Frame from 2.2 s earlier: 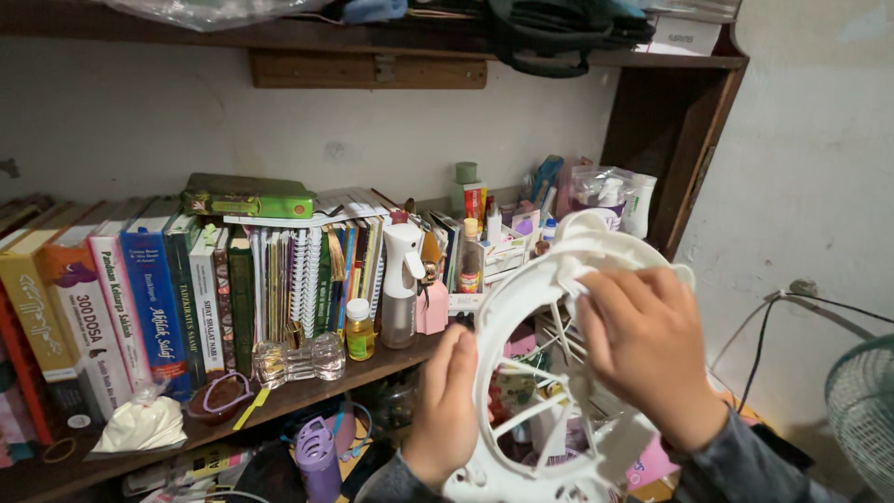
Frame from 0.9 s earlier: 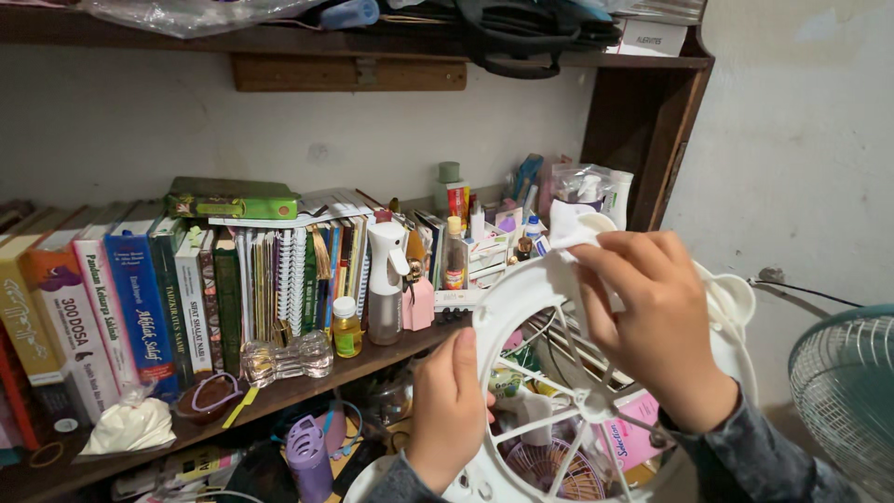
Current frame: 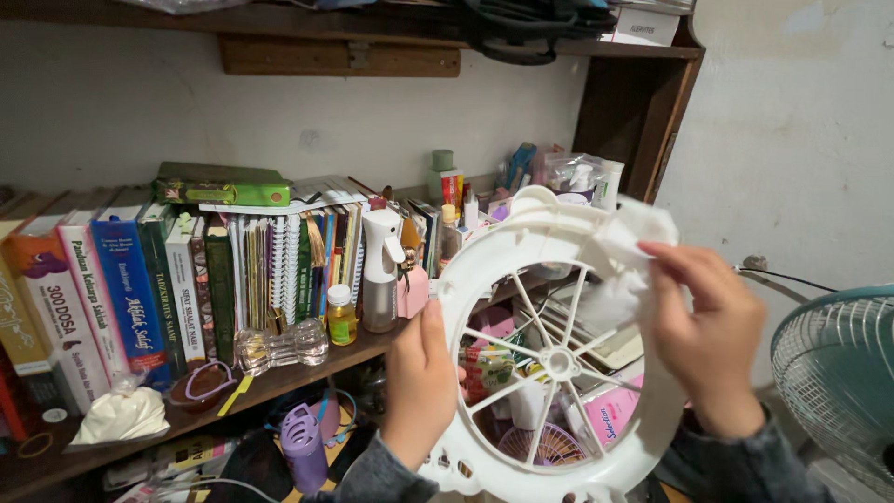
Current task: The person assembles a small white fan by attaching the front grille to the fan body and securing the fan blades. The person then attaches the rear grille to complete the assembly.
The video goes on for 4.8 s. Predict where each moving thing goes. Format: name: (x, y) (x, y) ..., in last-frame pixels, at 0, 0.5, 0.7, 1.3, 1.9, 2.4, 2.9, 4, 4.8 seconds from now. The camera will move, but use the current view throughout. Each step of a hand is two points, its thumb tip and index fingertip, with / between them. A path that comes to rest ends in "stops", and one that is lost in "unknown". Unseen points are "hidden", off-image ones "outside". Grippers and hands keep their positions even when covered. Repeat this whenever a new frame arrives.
white spoked fan grille with ears: (559, 363) (524, 340) (517, 327) (529, 328) (521, 325) (519, 323) (525, 307) (544, 260) (599, 206)
white cleaning wipe: (629, 251) (523, 344) (526, 307) (641, 327) (546, 340) (516, 355) (530, 329) (545, 290) (565, 259)
left hand: (433, 307)/(455, 314) (415, 298)/(429, 293) (412, 293)/(433, 292) (390, 298)/(429, 308) (393, 302)/(428, 309) (408, 297)/(427, 300) (434, 286)/(440, 298) (469, 258)/(449, 220) (528, 223)/(521, 180)
right hand: (649, 272)/(639, 248) (546, 363)/(529, 343) (555, 344)/(543, 325) (655, 332)/(651, 308) (567, 352)/(555, 331) (533, 355)/(533, 336) (542, 324)/(544, 312) (535, 319)/(545, 277) (571, 293)/(554, 252)

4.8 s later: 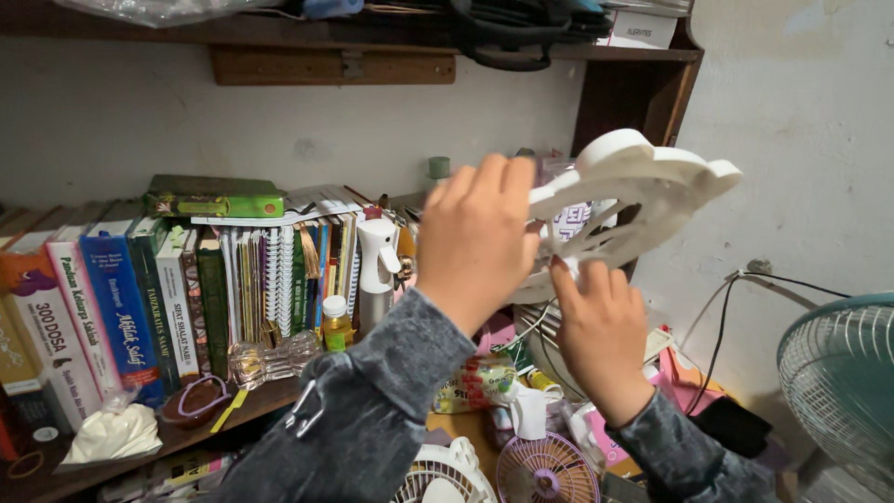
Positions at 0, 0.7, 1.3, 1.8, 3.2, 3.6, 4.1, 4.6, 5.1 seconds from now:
white spoked fan grille with ears: (601, 217) (547, 253) (525, 256) (532, 268) (522, 283) (527, 306) (516, 306) (505, 362) (510, 388)
white cleaning wipe: (568, 270) (548, 313) (558, 263) (570, 287) (566, 279) (550, 301) (508, 326) (493, 393) (525, 419)
left hand: (529, 234)/(520, 191) (488, 263)/(469, 245) (459, 255)/(445, 248) (453, 264)/(444, 257) (442, 269)/(436, 263) (456, 286)/(449, 275) (444, 290)/(441, 281) (443, 354)/(438, 345) (462, 375)/(456, 375)
right hand: (575, 304)/(557, 263) (548, 302)/(538, 269) (584, 281)/(570, 256) (591, 288)/(585, 275) (604, 282)/(594, 260) (550, 317)/(561, 295) (527, 336)/(526, 313) (506, 398)/(502, 385) (534, 426)/(531, 409)

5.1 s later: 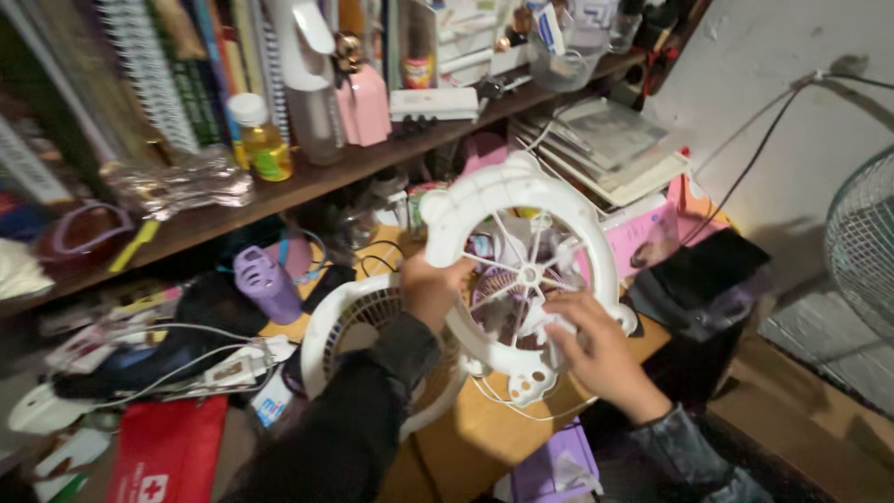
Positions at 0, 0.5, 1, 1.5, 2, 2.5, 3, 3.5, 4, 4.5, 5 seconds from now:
white spoked fan grille with ears: (528, 277) (527, 318) (558, 343) stops
white cleaning wipe: (542, 319) (525, 370) (539, 361) (486, 369) (458, 378) (409, 378) (403, 355) (440, 350) (430, 344) (414, 388) (412, 371)
white fan blades: (360, 342) (360, 342) (360, 342) (360, 342) (360, 342) (367, 405) (363, 386) (365, 377) (363, 373) (358, 371) (356, 380)
left hand: (471, 258)/(464, 256) (487, 300)/(470, 298) (496, 313)/(479, 291) (386, 368)/(348, 345) (389, 402)/(374, 382) (416, 414)/(399, 386) (416, 415)/(399, 382) (417, 413)/(403, 378) (416, 414)/(404, 382) (410, 422)/(401, 375) (409, 423)/(400, 374)
right hand: (552, 327)/(552, 308) (532, 370)/(525, 352) (557, 379)/(545, 353) (502, 385)/(489, 369) (473, 388)/(468, 371) (430, 386)/(421, 372) (425, 367)/(409, 354) (446, 355)/(444, 342) (444, 360)/(437, 345) (418, 395)/(422, 390) (422, 396)/(405, 375)

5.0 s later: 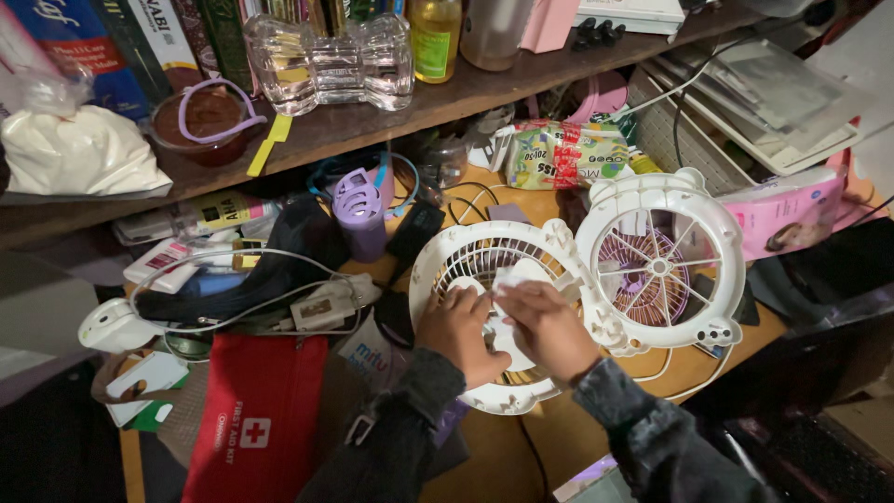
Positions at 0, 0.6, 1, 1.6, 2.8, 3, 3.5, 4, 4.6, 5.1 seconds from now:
white cleaning wipe: (506, 291) (501, 306) (504, 298) (497, 303) (536, 317) (543, 295) (533, 292) (522, 289) (494, 253) (477, 279)
left hand: (503, 353)/(486, 294) (502, 354)/(494, 316) (499, 358)/(489, 304) (498, 361)/(490, 317) (497, 362)/(484, 298) (500, 361)/(482, 297) (485, 323)/(478, 310) (503, 335)/(483, 313) (500, 338)/(482, 302) (480, 337)/(478, 303)
right hand: (518, 321)/(499, 296) (503, 322)/(493, 298) (504, 302)/(503, 289) (511, 325)/(493, 305) (546, 346)/(540, 338) (542, 331)/(537, 308) (513, 328)/(537, 337) (535, 333)/(528, 312) (520, 305)/(515, 279) (493, 318)/(481, 290)

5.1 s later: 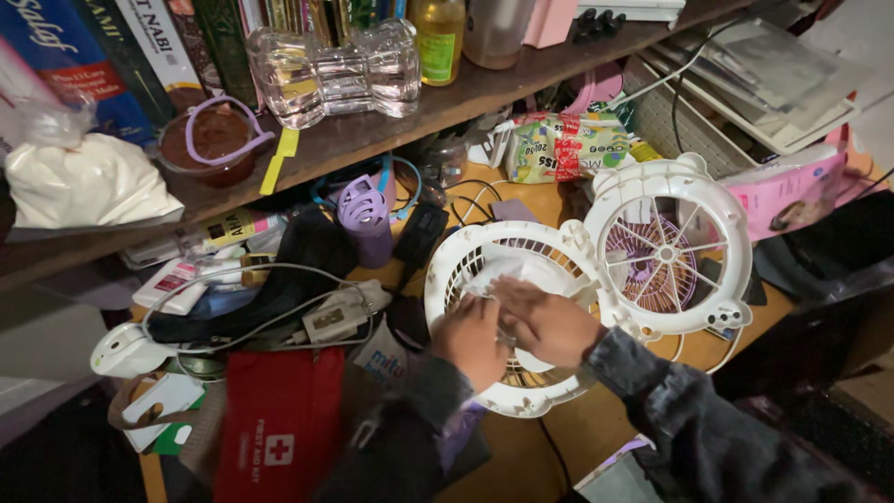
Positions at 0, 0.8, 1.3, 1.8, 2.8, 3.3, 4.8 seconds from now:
white cleaning wipe: (492, 282) (505, 328) (528, 333) (523, 335) (527, 326) (530, 321) (538, 298)
left hand: (498, 340)/(494, 306) (482, 320)/(500, 295) (501, 322)/(532, 306) (498, 325)/(533, 309) (503, 328)/(535, 312) (503, 321)/(513, 318) (496, 308)/(525, 311)
right hand: (510, 321)/(496, 293) (537, 355)/(513, 341) (535, 353)/(533, 340) (541, 365)/(529, 349) (528, 336)/(544, 334) (546, 371)/(542, 354) (556, 296)/(544, 284)

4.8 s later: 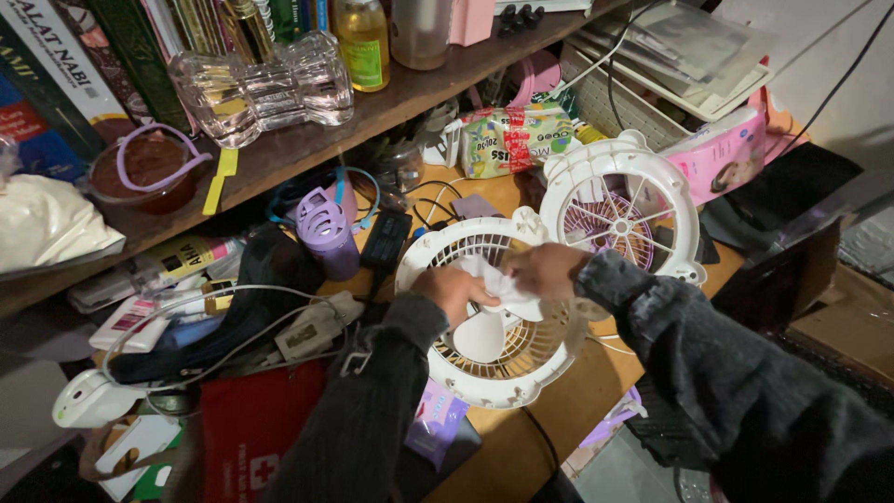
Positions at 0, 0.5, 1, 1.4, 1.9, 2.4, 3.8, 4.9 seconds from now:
white cleaning wipe: (506, 288) (507, 304) (528, 313) (493, 243) (471, 273) (539, 310) (567, 351) (545, 215)
white fan blades: (486, 307) (485, 315) (485, 312) (509, 306) (500, 311) (500, 310) (500, 313) (517, 309)
left hand: (468, 304)/(496, 302) (469, 310)/(499, 312) (468, 309)/(505, 312) (499, 326)/(507, 325) (492, 354)/(501, 324) (502, 325)/(494, 317) (492, 324)/(488, 319) (531, 291)/(517, 265)
right hand: (521, 284)/(509, 275) (523, 338)/(511, 311) (551, 323)/(554, 307) (528, 267)/(515, 242) (492, 295)/(471, 266) (504, 276)/(508, 282) (534, 317)/(545, 325) (585, 244)/(559, 220)

